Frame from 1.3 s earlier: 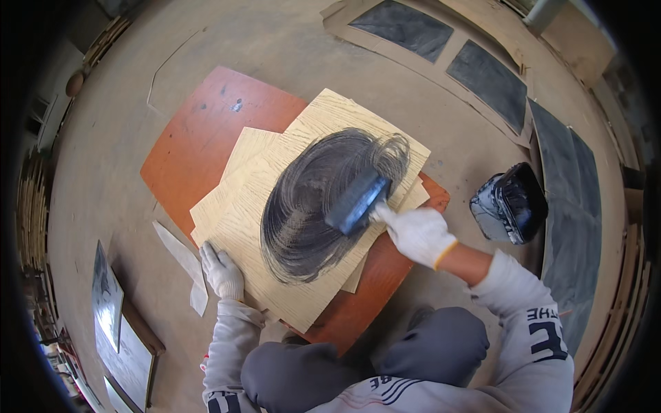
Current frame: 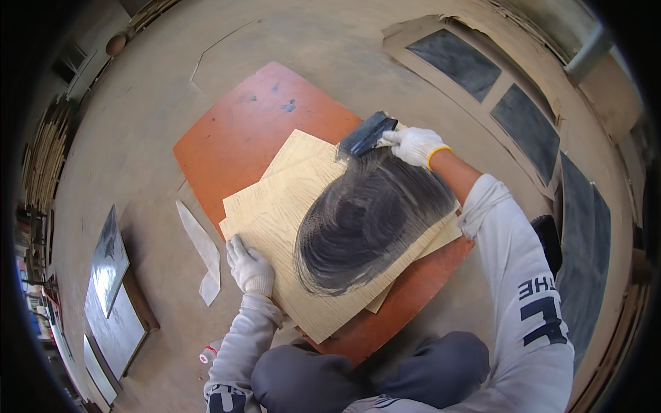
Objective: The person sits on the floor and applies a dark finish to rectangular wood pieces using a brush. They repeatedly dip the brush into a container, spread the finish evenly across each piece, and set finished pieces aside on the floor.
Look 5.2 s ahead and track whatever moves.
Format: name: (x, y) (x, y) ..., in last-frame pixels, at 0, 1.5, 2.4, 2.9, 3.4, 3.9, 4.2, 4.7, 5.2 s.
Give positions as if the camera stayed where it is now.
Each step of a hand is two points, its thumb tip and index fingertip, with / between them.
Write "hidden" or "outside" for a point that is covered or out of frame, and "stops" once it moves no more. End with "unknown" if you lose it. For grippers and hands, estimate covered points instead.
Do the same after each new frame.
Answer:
wide paint brush: (370, 135) (351, 179) (261, 229) (262, 249) (268, 244) (302, 238) (319, 217) (310, 303) (319, 283)
left hand: (250, 249)/(233, 236) (317, 337)/(324, 337) (318, 327)/(327, 326) (316, 367)/(324, 364) (307, 357)/(312, 350) (306, 357)/(311, 349) (303, 359)/(306, 351) (303, 357)/(307, 348) (301, 361)/(303, 352)
right hand: (396, 147)/(388, 138) (366, 195)/(369, 191) (285, 240)/(278, 223) (286, 226)/(270, 230) (293, 225)/(277, 226) (335, 229)/(313, 229) (356, 211)/(337, 203) (340, 285)/(323, 288) (353, 266)/(334, 266)

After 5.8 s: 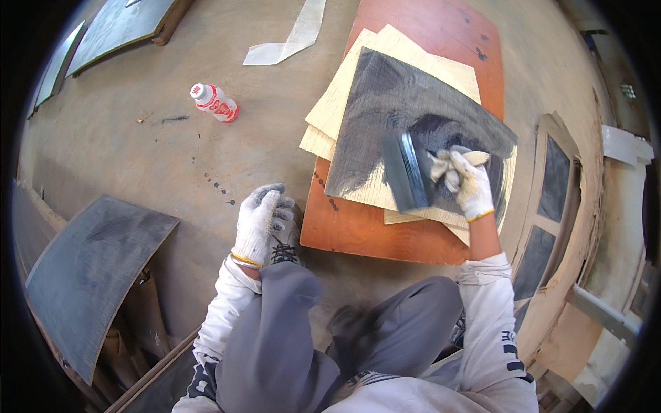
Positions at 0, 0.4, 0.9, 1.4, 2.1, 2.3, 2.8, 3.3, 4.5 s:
wide paint brush: (413, 169) (404, 177) (392, 179) (429, 177) (440, 147) (440, 168) (437, 198) (425, 198) (470, 206)
left hand: (276, 192)/(282, 188) (278, 192)/(285, 187) (280, 192)/(288, 187) (284, 191)/(290, 187) (289, 190)/(294, 185) (293, 190)/(298, 186) (291, 186)/(296, 182) (283, 162)/(286, 152) (492, 186)/(487, 183)
right hand: (456, 151)/(451, 147) (413, 141)/(416, 131) (403, 141)/(406, 130) (446, 144)/(446, 137) (467, 111)/(467, 109) (453, 131)/(454, 128) (445, 161)/(448, 152) (429, 160)/(431, 153) (513, 332)/(517, 318)

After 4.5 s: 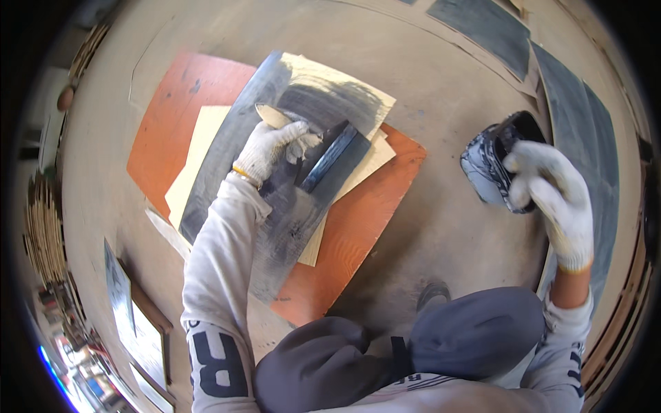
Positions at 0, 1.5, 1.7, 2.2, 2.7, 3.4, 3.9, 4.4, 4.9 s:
wide paint brush: (327, 156) (318, 157) (333, 130) (303, 142) (294, 86) (289, 67) (317, 77) (335, 81) (333, 82)
left hand: (303, 125)/(304, 126) (295, 127)/(297, 132) (311, 102)/(312, 105) (278, 109)/(285, 113) (268, 94)/(269, 90) (261, 73)/(261, 67) (287, 83)/(289, 78) (320, 96)/(315, 83) (322, 96)/(317, 89)
right hand: (523, 177)/(509, 143) (519, 329)/(525, 290) (502, 337)/(518, 294) (505, 338)/(522, 297) (510, 345)/(515, 303) (509, 351)/(518, 310) (505, 352)/(517, 311) (505, 354)/(516, 317) (501, 357)/(509, 320)

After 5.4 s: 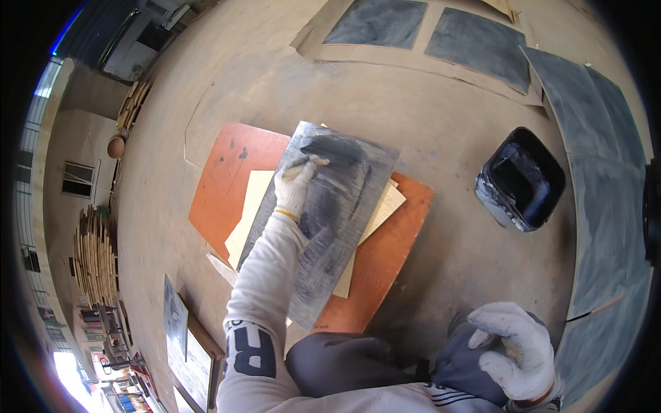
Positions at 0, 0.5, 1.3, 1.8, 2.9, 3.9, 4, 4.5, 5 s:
wide paint brush: (330, 152) (310, 140) (317, 152) (278, 252) (367, 221) (299, 148) (301, 148) (333, 241) (286, 266)
dark-stained wood panel: (318, 215) (318, 215) (318, 215) (318, 215) (318, 215) (330, 225) (331, 224) (331, 221) (328, 214)
left hand: (308, 162)/(307, 156) (295, 150)/(293, 146) (300, 165)/(298, 161) (273, 269)/(267, 264) (309, 311)/(311, 300) (309, 333)/(319, 324) (309, 332)/(319, 323) (303, 327)/(313, 315) (290, 316)/(309, 299)
right hand: (481, 362)/(478, 323) (473, 360)/(466, 323) (478, 367)/(470, 330) (472, 301)/(461, 274) (398, 235)/(385, 217) (318, 144)/(313, 133) (320, 145)/(316, 134) (363, 245)/(349, 239) (307, 259)/(301, 256)

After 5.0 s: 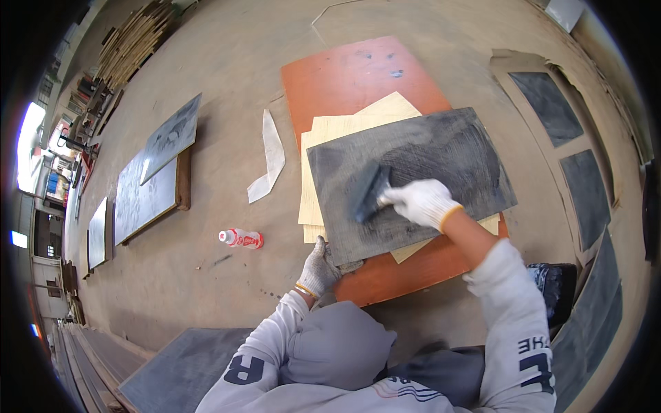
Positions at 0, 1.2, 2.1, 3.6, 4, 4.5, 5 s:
wide paint brush: (373, 193) (414, 171) (362, 112) (360, 127) (370, 129) (383, 133) (389, 142)
dark-stained wood panel: (410, 183) (405, 189) (329, 150) (174, 221) (180, 212) (178, 206) (170, 199)
left hand: (318, 234)/(344, 233) (333, 235)/(352, 232) (250, 229)/(279, 222) (202, 211)/(216, 199) (210, 186)/(225, 176) (203, 171)/(214, 160) (169, 226)/(167, 229)
right hand: (401, 205)/(393, 198) (434, 195)/(430, 180) (405, 147)/(402, 120) (383, 153)/(386, 143) (393, 154)/(397, 145) (404, 159)/(409, 149) (411, 167)/(415, 157)

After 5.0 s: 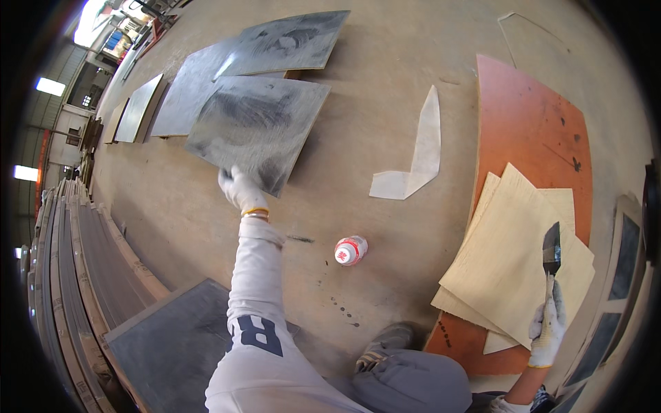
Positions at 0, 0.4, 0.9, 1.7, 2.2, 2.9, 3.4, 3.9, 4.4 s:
wide paint brush: (552, 253) (553, 244) (558, 251) (575, 313) (571, 354) outside (523, 378) (513, 385) (524, 407)
dark-stained wood panel: (258, 128) (266, 130) (257, 119) (261, 110) (279, 116) stops
stack of pale wood sheets: (513, 255) (513, 255) (513, 255) (513, 255) (513, 255) (505, 272) (509, 281) (509, 293) (506, 307)
left hand: (241, 163)/(236, 163) (257, 177)/(268, 170) (262, 158)/(268, 154) (268, 152)/(279, 154) (450, 183)/(448, 155) (532, 229)/(527, 191) (553, 241)/(557, 210) (549, 254)/(542, 228) (536, 270)/(536, 260)
right hand: (554, 299)/(557, 283) (553, 292)/(556, 274) (557, 298)/(561, 281) (561, 360)/(572, 342) (547, 390)/(558, 375) outside (491, 404)/(493, 400) (483, 390)/(488, 391) (499, 406)/(507, 404)

